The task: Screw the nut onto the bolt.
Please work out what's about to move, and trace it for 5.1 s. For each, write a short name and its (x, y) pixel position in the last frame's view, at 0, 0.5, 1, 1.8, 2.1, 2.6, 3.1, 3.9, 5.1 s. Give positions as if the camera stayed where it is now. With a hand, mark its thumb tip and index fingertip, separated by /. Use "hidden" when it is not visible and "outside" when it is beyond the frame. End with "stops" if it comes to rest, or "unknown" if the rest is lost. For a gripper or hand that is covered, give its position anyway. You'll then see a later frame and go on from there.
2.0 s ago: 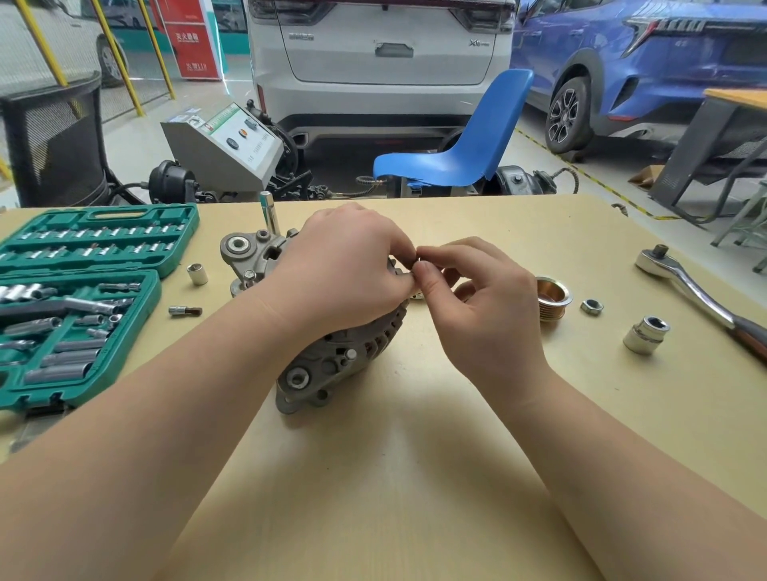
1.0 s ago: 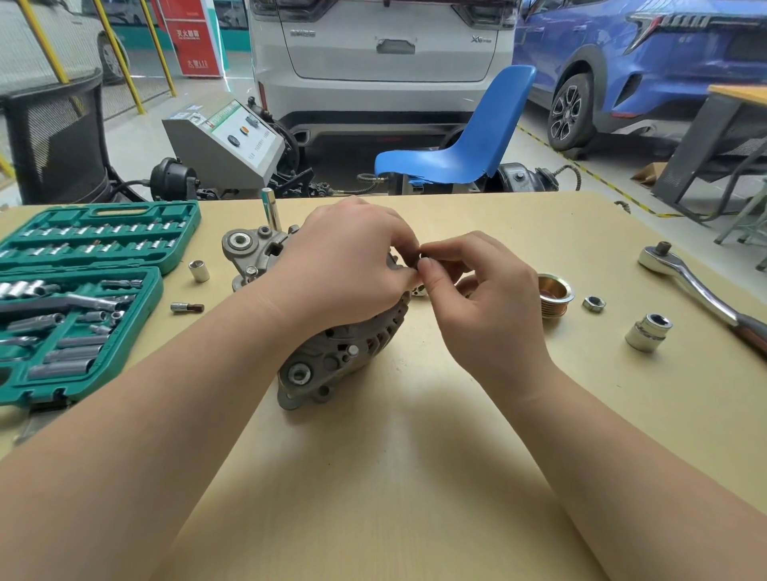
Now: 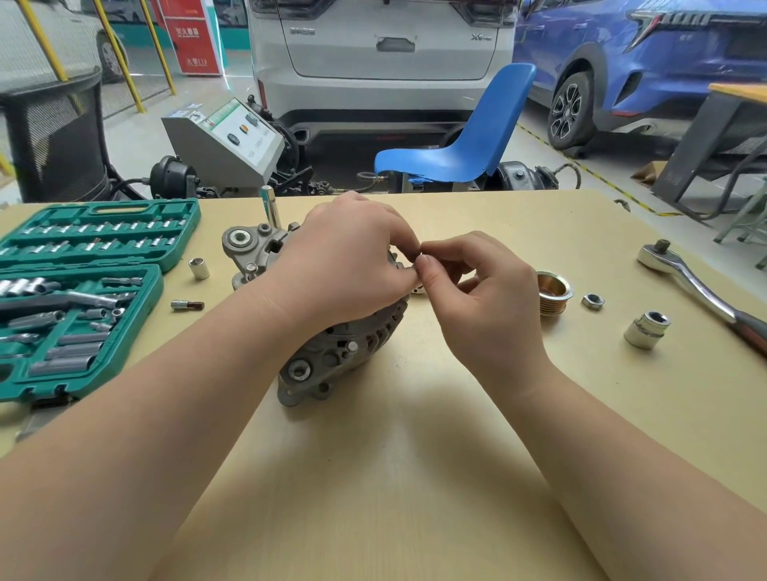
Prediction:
right hand: (427, 262)/(422, 256) (427, 262)/(424, 260) (423, 261)/(420, 261) (426, 255)/(423, 250) (417, 249)/(430, 269) (420, 254)/(427, 266) (419, 254)/(432, 271) (427, 259)/(425, 264) (424, 251)/(426, 257)

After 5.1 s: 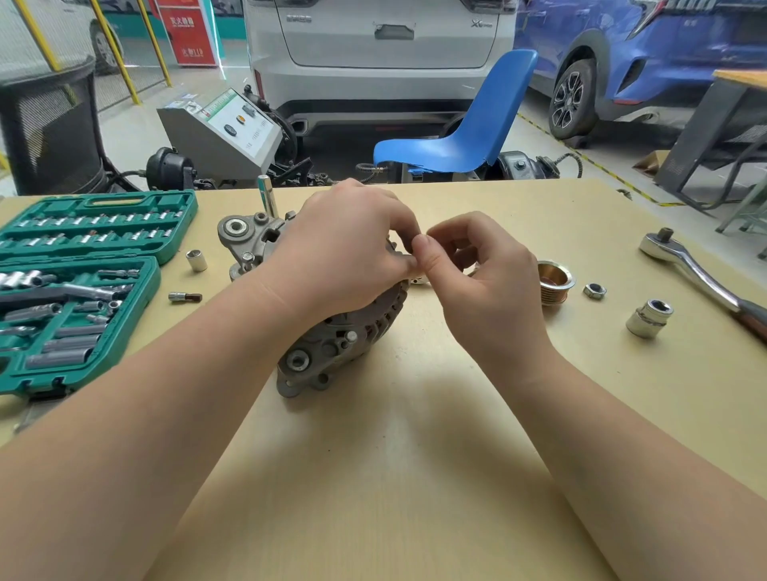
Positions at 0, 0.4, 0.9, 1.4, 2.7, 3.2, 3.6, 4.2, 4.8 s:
left hand: (426, 249)/(420, 243) (418, 247)/(416, 241) (424, 247)/(415, 242) (420, 247)/(417, 239) (421, 252)/(419, 243) (431, 257)/(421, 246) (421, 248)/(423, 248) (417, 248)/(424, 249) (442, 255)/(422, 250)

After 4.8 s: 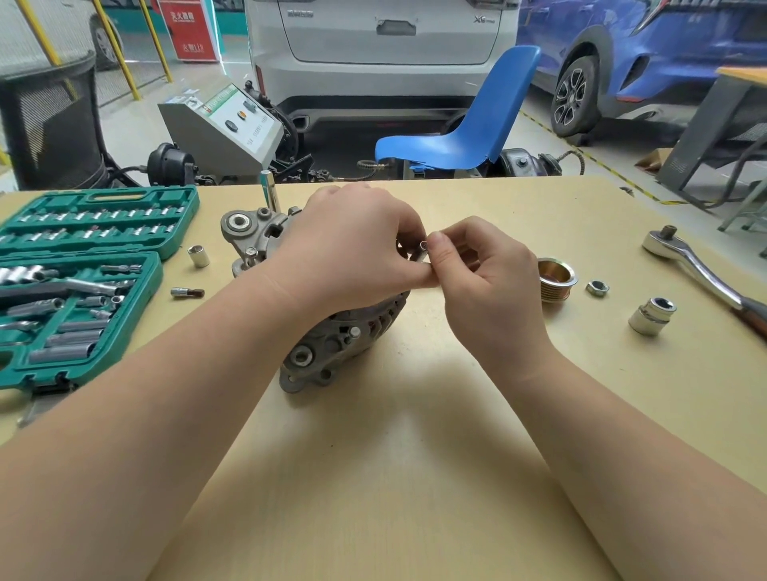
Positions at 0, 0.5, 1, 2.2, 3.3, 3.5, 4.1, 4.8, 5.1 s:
small metal sleeve nut: (421, 249) (423, 246) hidden (417, 248) (415, 258) (415, 257) (418, 254) (419, 256) (405, 255)
left hand: (445, 251)/(425, 246) (432, 240)/(430, 240) (432, 246)/(422, 246) (430, 254)/(418, 209) (396, 234)/(399, 234) (396, 240)/(416, 236) (394, 239)/(420, 252) stops
right hand: (438, 234)/(430, 253) (436, 238)/(431, 252) (422, 244)/(421, 253) (423, 248)/(413, 248) (426, 250)/(421, 244) (410, 246)/(422, 248) (427, 248)/(426, 242) (433, 252)/(421, 245) (415, 242)/(439, 251)

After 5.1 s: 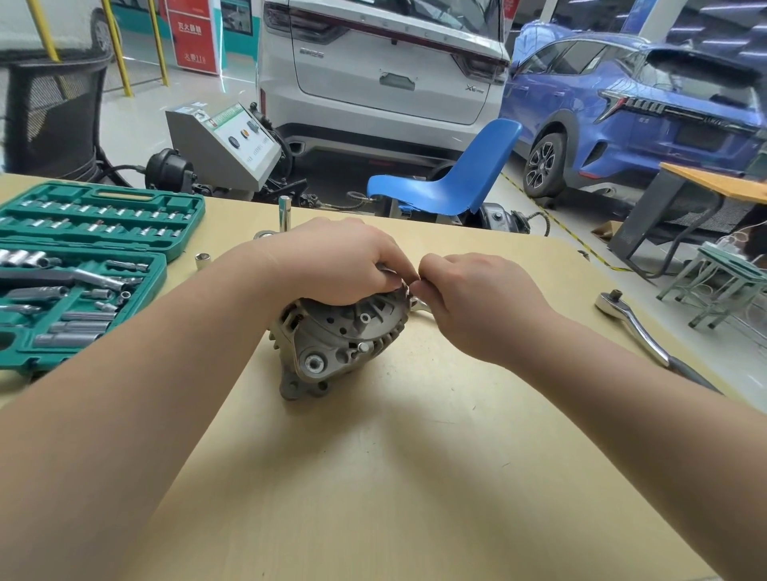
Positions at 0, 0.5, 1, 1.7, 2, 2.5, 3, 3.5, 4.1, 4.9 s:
right hand: (418, 278)/(435, 287) (416, 285)/(435, 291) (413, 280)/(438, 282) (417, 283)/(434, 289) (408, 269)/(444, 303) (410, 273)/(434, 291) (409, 270)/(433, 283) (419, 280)/(436, 288) (419, 290)/(433, 298) (406, 277)/(431, 283)

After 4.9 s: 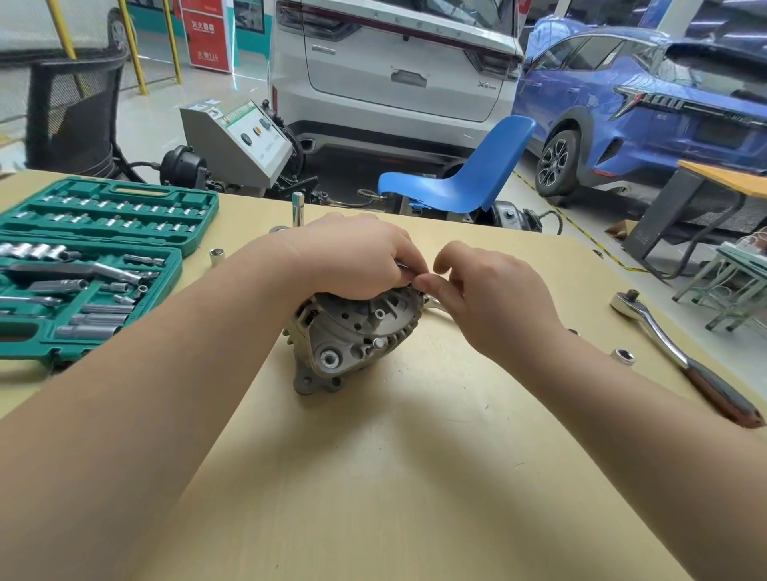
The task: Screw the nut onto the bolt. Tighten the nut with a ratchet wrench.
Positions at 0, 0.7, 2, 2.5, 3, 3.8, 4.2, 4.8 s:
small ratchet wrench with dark handle: (436, 304) hidden (492, 311) (483, 315) (481, 312) (491, 310) (503, 305) (469, 310)
small chrome socket: hidden hidden (464, 263) (447, 274) (459, 263) (465, 269) (489, 262) (479, 294)
left hand: (413, 267)/(430, 282) (413, 266)/(428, 282) (441, 291)/(428, 283) (441, 288)/(429, 282) (441, 288)/(432, 285) (439, 290)/(431, 285) (442, 290)/(431, 286) (437, 293)/(432, 285)
right hand: (419, 273)/(445, 280) (423, 273)/(448, 286) (479, 265)/(472, 287) (463, 272)/(454, 295) (466, 260)/(460, 284) (462, 272)/(458, 270) (482, 267)/(480, 264) (467, 309)/(465, 313)

